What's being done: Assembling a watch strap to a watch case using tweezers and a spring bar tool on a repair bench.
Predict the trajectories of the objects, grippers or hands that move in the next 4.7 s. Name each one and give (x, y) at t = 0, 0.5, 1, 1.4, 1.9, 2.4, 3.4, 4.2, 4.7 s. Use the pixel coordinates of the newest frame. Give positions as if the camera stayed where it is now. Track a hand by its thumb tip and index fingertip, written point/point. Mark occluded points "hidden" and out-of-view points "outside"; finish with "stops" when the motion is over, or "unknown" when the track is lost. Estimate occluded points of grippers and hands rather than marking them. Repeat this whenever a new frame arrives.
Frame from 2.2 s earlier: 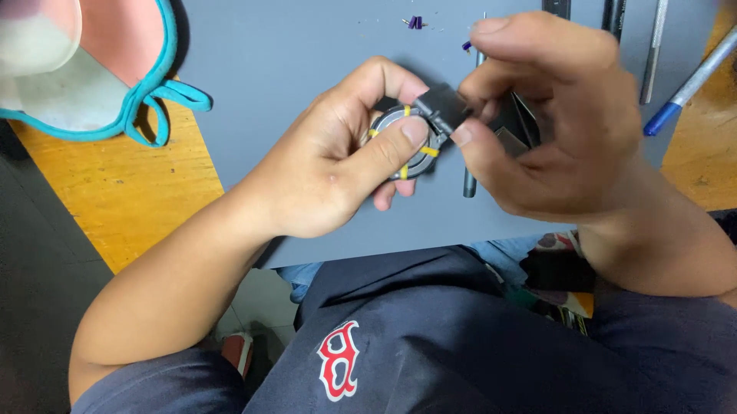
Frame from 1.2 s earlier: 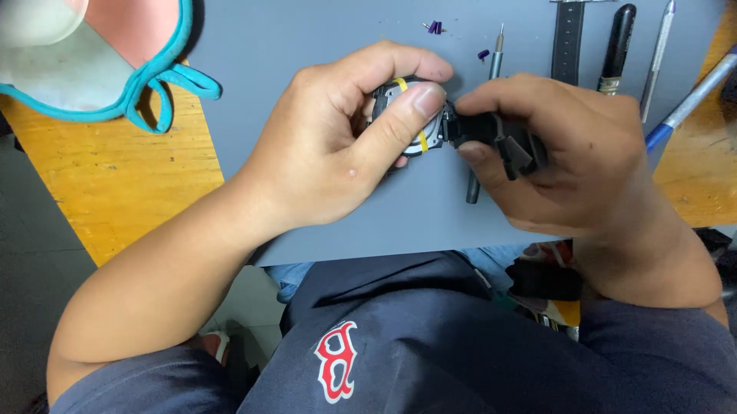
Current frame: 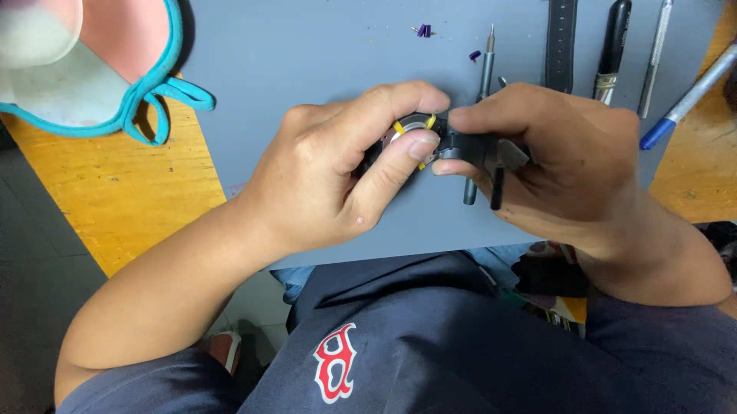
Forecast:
watch case with yellow bands: (409, 140) (412, 139) (408, 137) (400, 131) (409, 154) (372, 150) (356, 165) (371, 197) (367, 202)
curved black rubber strap half: (484, 155) (501, 160) (511, 164) (486, 143) (462, 154) (351, 112) (344, 53) (368, 95) (370, 97)
dark gray spring bar tool: (481, 115) (481, 115) (481, 115) (481, 115) (481, 115) (481, 115) (707, 126) (579, 234) (564, 235)
left hand: (423, 138)/(436, 103) (427, 140)/(439, 98) (420, 139)/(433, 94) (425, 138)/(424, 103) (435, 148)/(441, 155) (373, 108)/(391, 103) (374, 113)/(395, 140) (393, 158)/(373, 199) (395, 165)/(367, 197)
right hand: (442, 174)/(461, 120) (442, 167)/(478, 122) (446, 160)/(490, 119) (445, 154)/(458, 106) (442, 128)/(438, 108) (486, 89)/(515, 65) (617, 119)/(588, 67) (445, 206)/(464, 197) (449, 214)/(459, 211)

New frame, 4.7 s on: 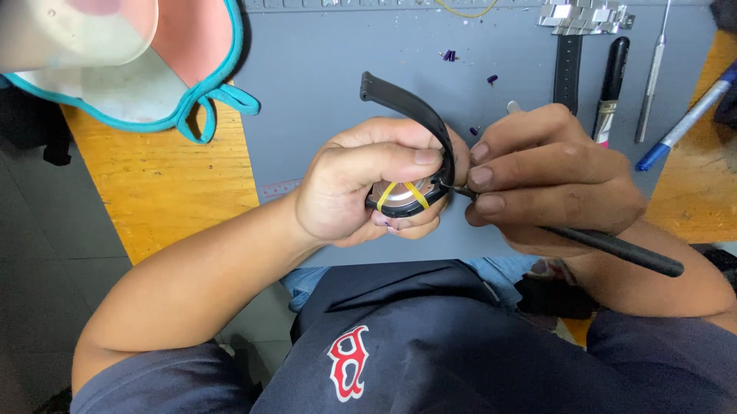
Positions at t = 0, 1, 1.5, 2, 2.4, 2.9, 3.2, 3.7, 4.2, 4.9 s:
watch case with yellow bands: (405, 193) (405, 185) (404, 184) (407, 194) (406, 196) (405, 196) (408, 203) (407, 199) (417, 164) (442, 162)
curved black rubber strap half: (415, 107) (419, 97) (424, 99) (423, 104) (423, 106) (424, 107) (424, 126) (416, 132) (477, 147) (498, 165)
dark gray spring bar tool: (570, 231) (553, 232) (549, 237) (542, 243) (551, 240) (556, 240) (564, 241) (600, 238) (538, 186) (525, 191)
left hand: (431, 162)/(405, 191) (430, 154)/(428, 184) (432, 153)/(439, 179) (431, 160)/(409, 181) (429, 163)/(404, 186) (433, 164)/(415, 189) (438, 172)/(405, 204) (438, 165)/(440, 189) (441, 155)/(434, 158) (435, 137)/(447, 148)
right hand: (471, 210)/(480, 208) (470, 189)/(471, 194) (472, 204)/(467, 199) (462, 203)/(470, 204) (471, 206)/(471, 206) (476, 211)/(473, 211) (471, 226)/(470, 213) (511, 233)/(495, 218) (463, 159)/(472, 116) (456, 150)/(466, 138)

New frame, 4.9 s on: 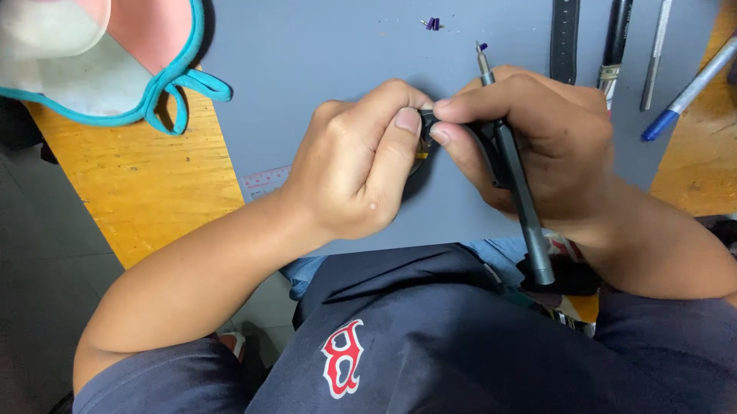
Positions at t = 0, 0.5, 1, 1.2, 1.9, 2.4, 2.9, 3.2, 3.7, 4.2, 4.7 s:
watch case with yellow bands: (421, 140) hidden hidden hidden (438, 162) (412, 124) (428, 120) (421, 115) (423, 121) stops
curved black rubber strap half: (484, 140) (482, 160) (476, 138) (464, 146) (506, 153) (518, 129) (531, 125) (500, 128) (512, 124) (512, 136) (507, 136)
dark gray spring bar tool: (514, 168) (505, 180) (508, 183) (493, 180) (555, 189) (558, 174) (564, 166) (525, 164) (542, 170) (538, 172) (535, 168)
left hand: (411, 112)/(427, 125) (414, 129)/(422, 120) (412, 127)/(423, 123) (412, 122)/(423, 119) (423, 139)/(435, 139) (446, 121)/(439, 104) (454, 131)/(452, 122) (444, 120)/(442, 112) (443, 131)/(443, 118) (447, 132)/(445, 126) (441, 125)/(445, 132)
right hand: (438, 126)/(449, 111) (441, 131)/(445, 130) (446, 135)/(458, 137) (445, 128)/(472, 147) (461, 158)/(469, 166) (477, 116)/(492, 133) (490, 106)/(505, 130) (471, 111)/(490, 121) (484, 110)/(491, 124) (482, 119)/(489, 130) (480, 125)/(486, 128)

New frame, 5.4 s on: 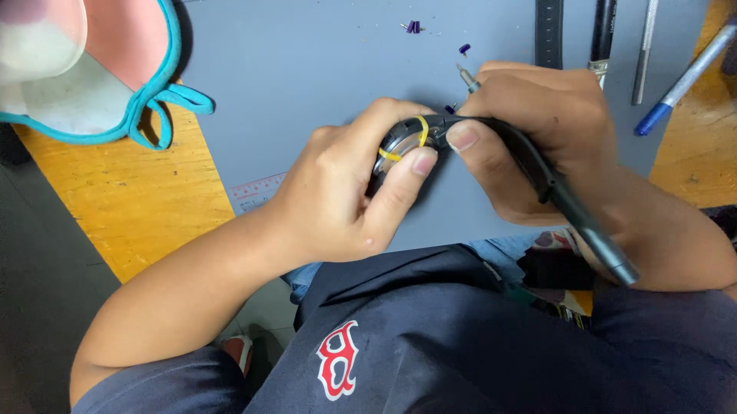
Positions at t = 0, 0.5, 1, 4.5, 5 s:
watch case with yellow bands: (405, 145) (408, 143) (377, 91) (354, 71) (354, 71)
curved black rubber strap half: (507, 135) (511, 132) (492, 92) (365, 166) (365, 166)
dark gray spring bar tool: (548, 179) (563, 172) (673, 190) (727, 295) (727, 295)
left hand: (426, 155)/(426, 129) (428, 159)/(428, 111) (412, 159)/(425, 116) unknown
right hand: (454, 124)/(473, 140) (462, 123)/(478, 142) (537, 126)/(520, 135) unknown

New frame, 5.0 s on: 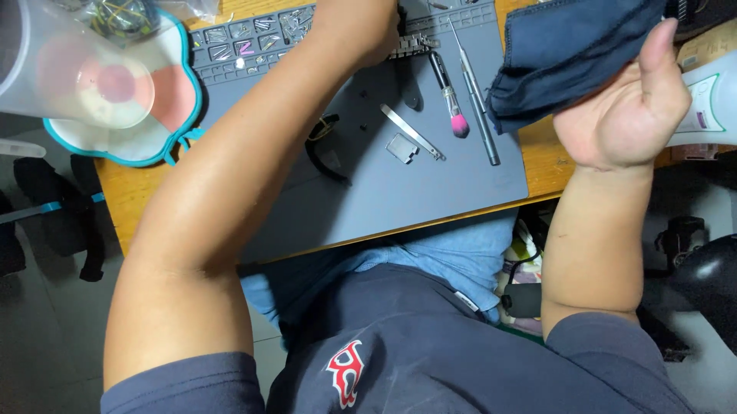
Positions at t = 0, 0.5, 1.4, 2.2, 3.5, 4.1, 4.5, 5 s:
black strap half with holes: (409, 83) (434, 67) (342, 140) (394, 174) (301, 90) (319, 122) (295, 107) (316, 117)
dark blue cloth: (570, 58) (558, 48) (343, 187) (348, 159) (301, 123) (301, 125) (299, 125) (306, 125)
left hand: (379, 26)/(383, 30) (410, 13)/(399, 7) (299, 173)/(306, 150) (315, 158)/(323, 115) (278, 89)/(279, 88) (267, 101)/(269, 90) (264, 94)/(267, 98) (292, 110)/(280, 117)
right hand: (670, 30)/outside (632, 70)/(629, 86) (338, 160)/(351, 170) (340, 138)/(384, 163) (311, 118)/(301, 111) (323, 143)/(300, 113) (318, 118)/(351, 138) (321, 138)/(315, 133)

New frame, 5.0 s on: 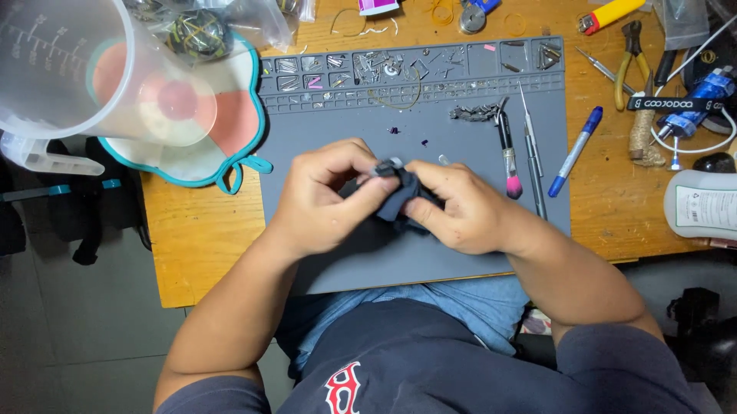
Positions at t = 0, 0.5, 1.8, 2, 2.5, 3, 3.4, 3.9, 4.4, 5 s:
black strap half with holes: (388, 169) (437, 204) (377, 163) (376, 159) (389, 175) (387, 166) hidden hidden hidden (408, 155)
dark blue cloth: (403, 198) (449, 150) (421, 158) (424, 152) (414, 170) (446, 197) (418, 160) (419, 162) (431, 161) (548, 161)
left hand: (392, 181)/(378, 186) (417, 203)/(422, 198) (376, 167)/(376, 167) (389, 161)/(376, 163) (381, 191)/(381, 169) (389, 173)/(399, 169) (380, 171)/(382, 166) (393, 176)/(385, 182) (405, 183)/(392, 198) (391, 167)/(399, 166)
right hand: (404, 203)/(397, 196) (434, 155)/(442, 133) (445, 156)/(439, 131) (429, 161)/(428, 142) (450, 166)/(418, 142) (457, 178)/(450, 181) (425, 160)/(440, 158) (434, 149)/(426, 122) (446, 158)/(440, 137) (568, 150)/(544, 114)

